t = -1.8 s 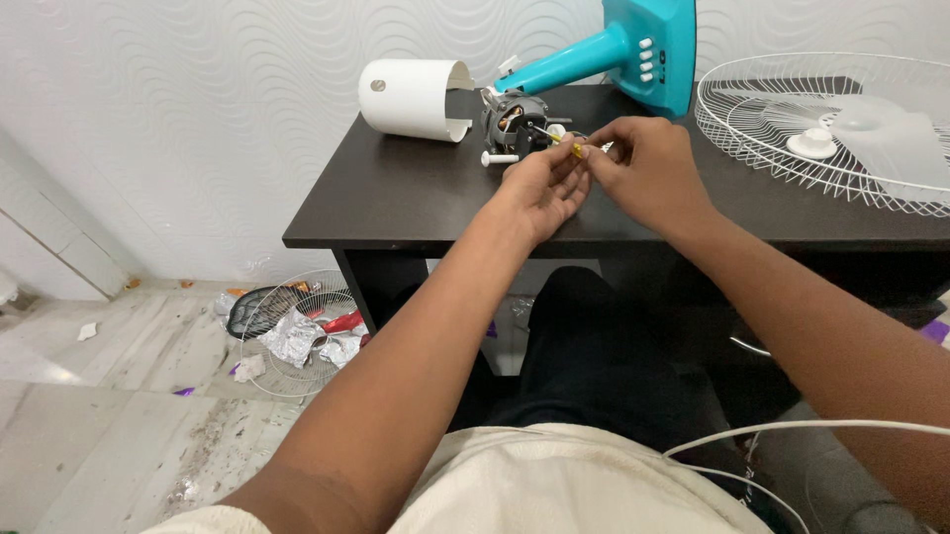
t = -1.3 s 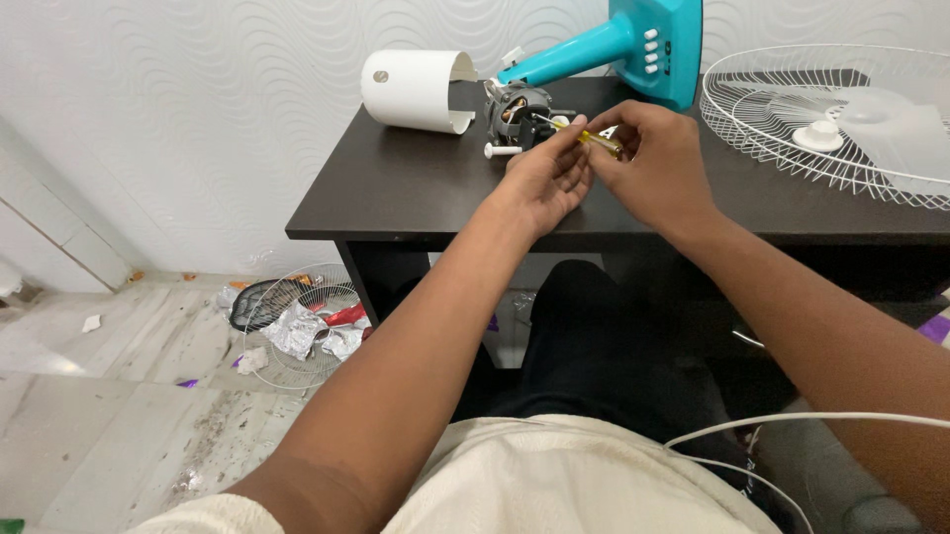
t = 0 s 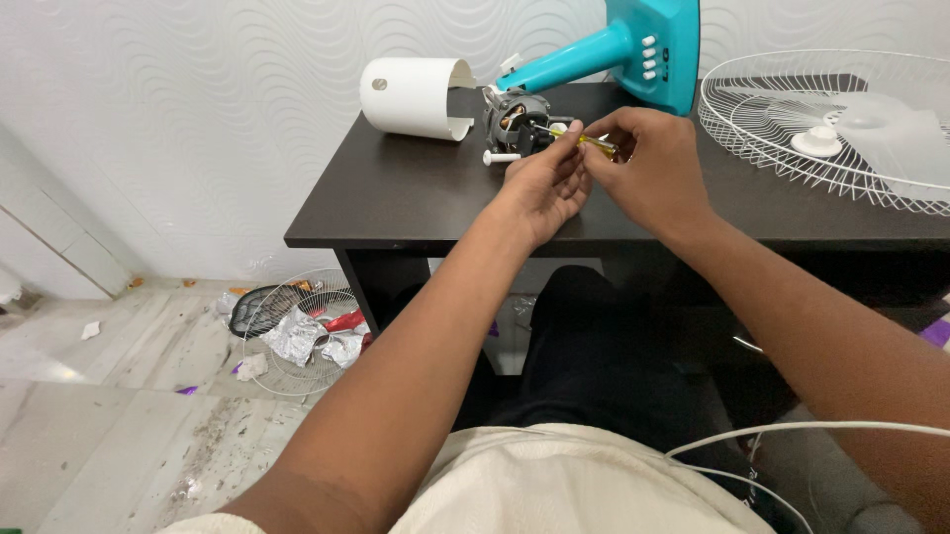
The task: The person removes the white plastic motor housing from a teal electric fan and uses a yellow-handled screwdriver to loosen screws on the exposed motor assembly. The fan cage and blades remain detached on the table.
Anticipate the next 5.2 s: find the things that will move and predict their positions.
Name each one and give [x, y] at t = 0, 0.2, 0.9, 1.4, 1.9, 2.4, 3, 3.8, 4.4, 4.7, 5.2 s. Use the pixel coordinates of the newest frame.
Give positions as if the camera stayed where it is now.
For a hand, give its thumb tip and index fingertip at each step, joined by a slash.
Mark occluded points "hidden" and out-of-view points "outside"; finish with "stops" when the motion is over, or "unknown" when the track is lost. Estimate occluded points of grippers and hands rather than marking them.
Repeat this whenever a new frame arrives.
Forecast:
yellow-handled screwdriver: [582, 139] [582, 138] [580, 139] [579, 143] [580, 141] [580, 141] [577, 139] [578, 139] [589, 126] [623, 90] [554, 97]
left hand: [576, 126]/[582, 144] [577, 126]/[583, 143] [570, 131]/[579, 141] [572, 134]/[579, 143] [572, 128]/[579, 140] [574, 129]/[582, 139] [567, 130]/[580, 142] [570, 133]/[581, 142] [579, 128]/[592, 141] [524, 129]/[512, 118] [502, 150]/[497, 151]
right hand: [587, 144]/[591, 134] [590, 145]/[592, 134] [590, 139]/[594, 132] [586, 139]/[593, 139] [589, 152]/[591, 135] [587, 150]/[593, 136] [591, 152]/[591, 135] [589, 142]/[595, 127] [597, 132]/[599, 113] [617, 50]/[608, 65] [529, 120]/[565, 116]

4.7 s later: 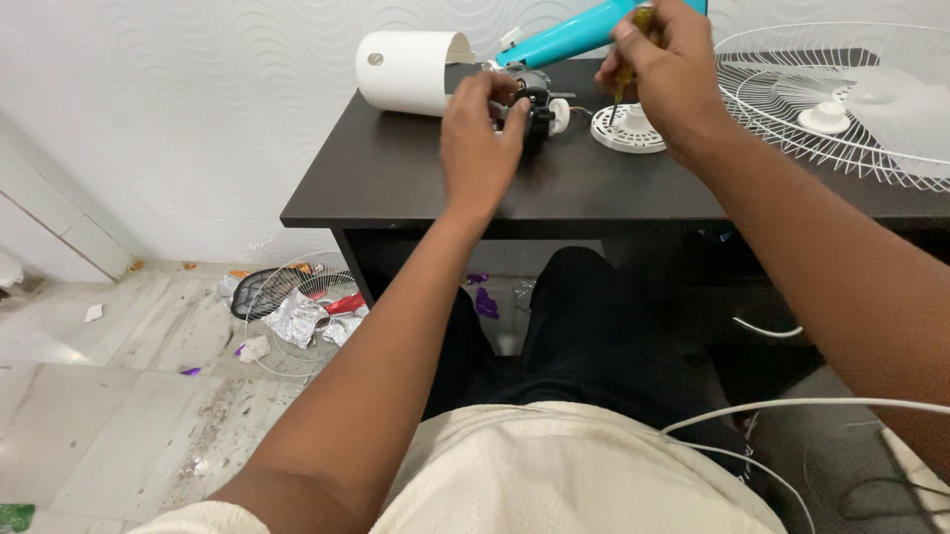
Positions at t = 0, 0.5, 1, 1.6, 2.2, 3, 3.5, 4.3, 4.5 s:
yellow-handled screwdriver: [626, 65] [555, 74] [549, 73] [560, 74] [589, 82] [622, 118] [650, 111] [661, 142] [661, 144]
grey metal fan motor with black gearbox: [525, 107] [518, 106] [519, 107] [522, 107] [523, 103] [517, 89] [519, 100] stops
left hand: [524, 107]/[511, 95] [502, 129]/[496, 130] [504, 131]/[498, 131] [505, 133]/[501, 134] [507, 133]/[503, 132] [553, 127]/[555, 112] [631, 147]/[621, 133] [622, 156]/[611, 156] [621, 158]/[612, 155]
right hand: [620, 23]/[611, 38] [529, 99]/[566, 95] [529, 107]/[558, 91] [540, 102]/[561, 98] [561, 102]/[576, 103] [598, 115]/[597, 108] [645, 75]/[644, 78] [779, 102]/[787, 93] [769, 117]/[777, 109]

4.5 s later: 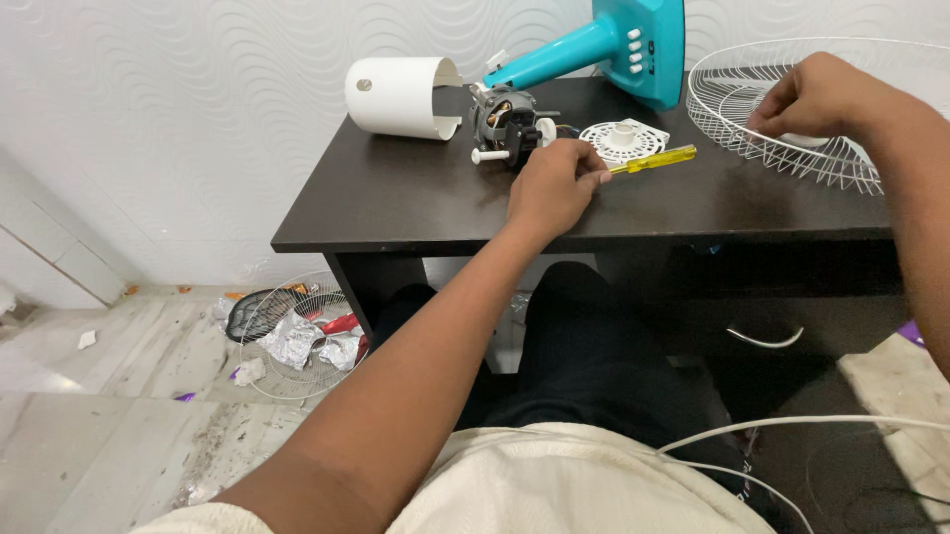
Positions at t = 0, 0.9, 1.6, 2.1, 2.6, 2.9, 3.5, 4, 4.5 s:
yellow-handled screwdriver: [646, 162] [641, 169] [615, 142] [604, 138] [589, 126] [589, 123] [581, 134] [599, 122] [587, 130]
grey metal fan motor with black gearbox: [506, 122] [506, 122] [506, 122] [516, 126] stops
left hand: [607, 175]/[598, 173] [606, 176]/[598, 178] [587, 153]/[576, 153] [504, 111]/[478, 117] [530, 166]/[518, 155] [528, 147]/[521, 140] [523, 133]/[486, 97] [473, 109]/[474, 109] [461, 116]/[463, 110]
right hand: [751, 131]/[758, 124] [750, 141]/[760, 133] [631, 144]/[631, 113] [590, 146]/[603, 142] [568, 131]/[575, 130] [574, 121]/[580, 120] [575, 125]/[567, 128] [587, 115]/[586, 118] [570, 130]/[577, 128]

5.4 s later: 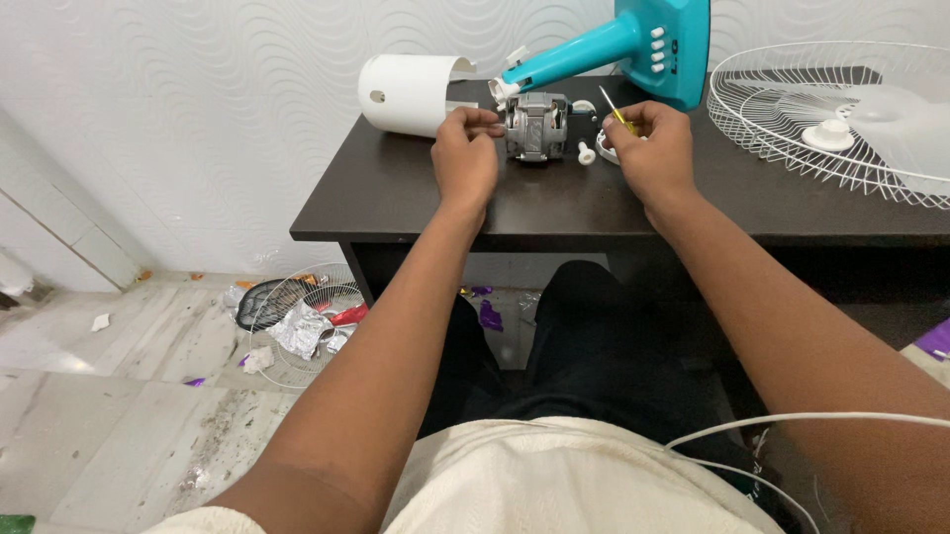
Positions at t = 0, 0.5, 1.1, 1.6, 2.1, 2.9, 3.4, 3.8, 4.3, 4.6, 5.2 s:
yellow-handled screwdriver: [623, 122] [607, 124] [607, 127] [597, 131] [632, 120] [645, 111] [633, 124] [628, 127] [630, 125] [621, 115] [603, 115]
grey metal fan motor with black gearbox: [539, 128] [536, 126] [536, 126] [539, 125] [559, 127] [554, 131] [545, 133] [547, 129] [527, 126] stops
left hand: [476, 140]/[492, 122] [439, 136]/[389, 60] [454, 120]/[444, 52] [445, 132]/[439, 63] [469, 124]/[468, 64] [549, 157]/[518, 110] [536, 157]/[513, 94] [573, 143]/[543, 77] [545, 121]/[523, 100] stops
right hand: [607, 120]/[608, 123] [583, 125]/[598, 128] [581, 126]/[591, 131] [575, 152]/[591, 145] [608, 132]/[621, 129] [642, 105]/[636, 126] [631, 123]/[631, 119] [629, 122]/[630, 128] [632, 120]/[630, 126] [625, 106]/[621, 110] [577, 128]/[596, 139]

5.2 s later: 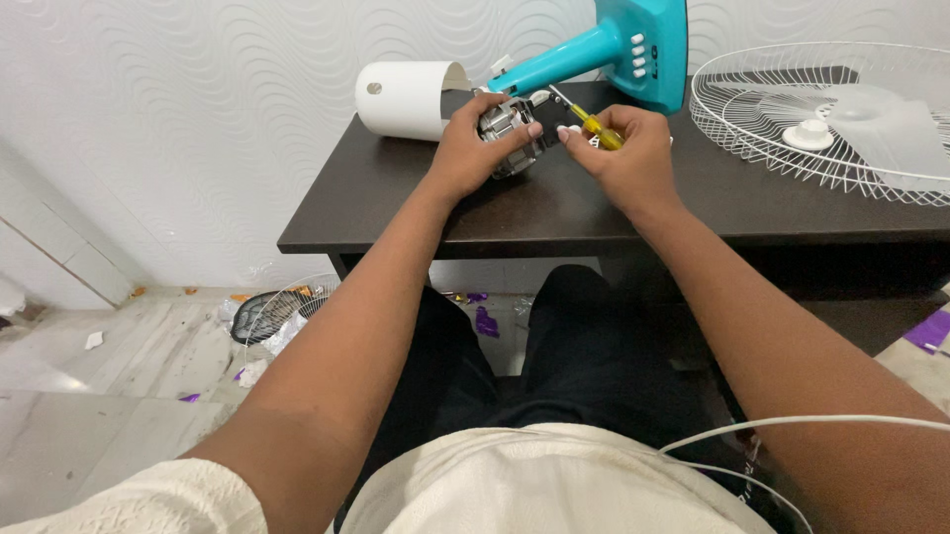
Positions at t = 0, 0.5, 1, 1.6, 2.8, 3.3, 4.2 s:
yellow-handled screwdriver: [589, 122] [591, 119] [592, 118] [608, 104] [616, 117] [620, 116] [596, 135]
grey metal fan motor with black gearbox: [514, 135] [519, 138] [518, 138] [522, 138] [541, 127] [540, 142] [525, 145]
left hand: [536, 134]/[510, 106] [540, 135]/[518, 107] [541, 135]/[518, 108] [547, 141]/[517, 107] [557, 157]/[530, 90] [556, 174]/[541, 104] [544, 128]/[538, 112]
right hand: [564, 135]/[583, 145] [567, 131]/[587, 146] [570, 131]/[591, 148] [609, 101]/[594, 134] [602, 138]/[592, 100] [621, 124]/[600, 108] [600, 130]/[596, 132]

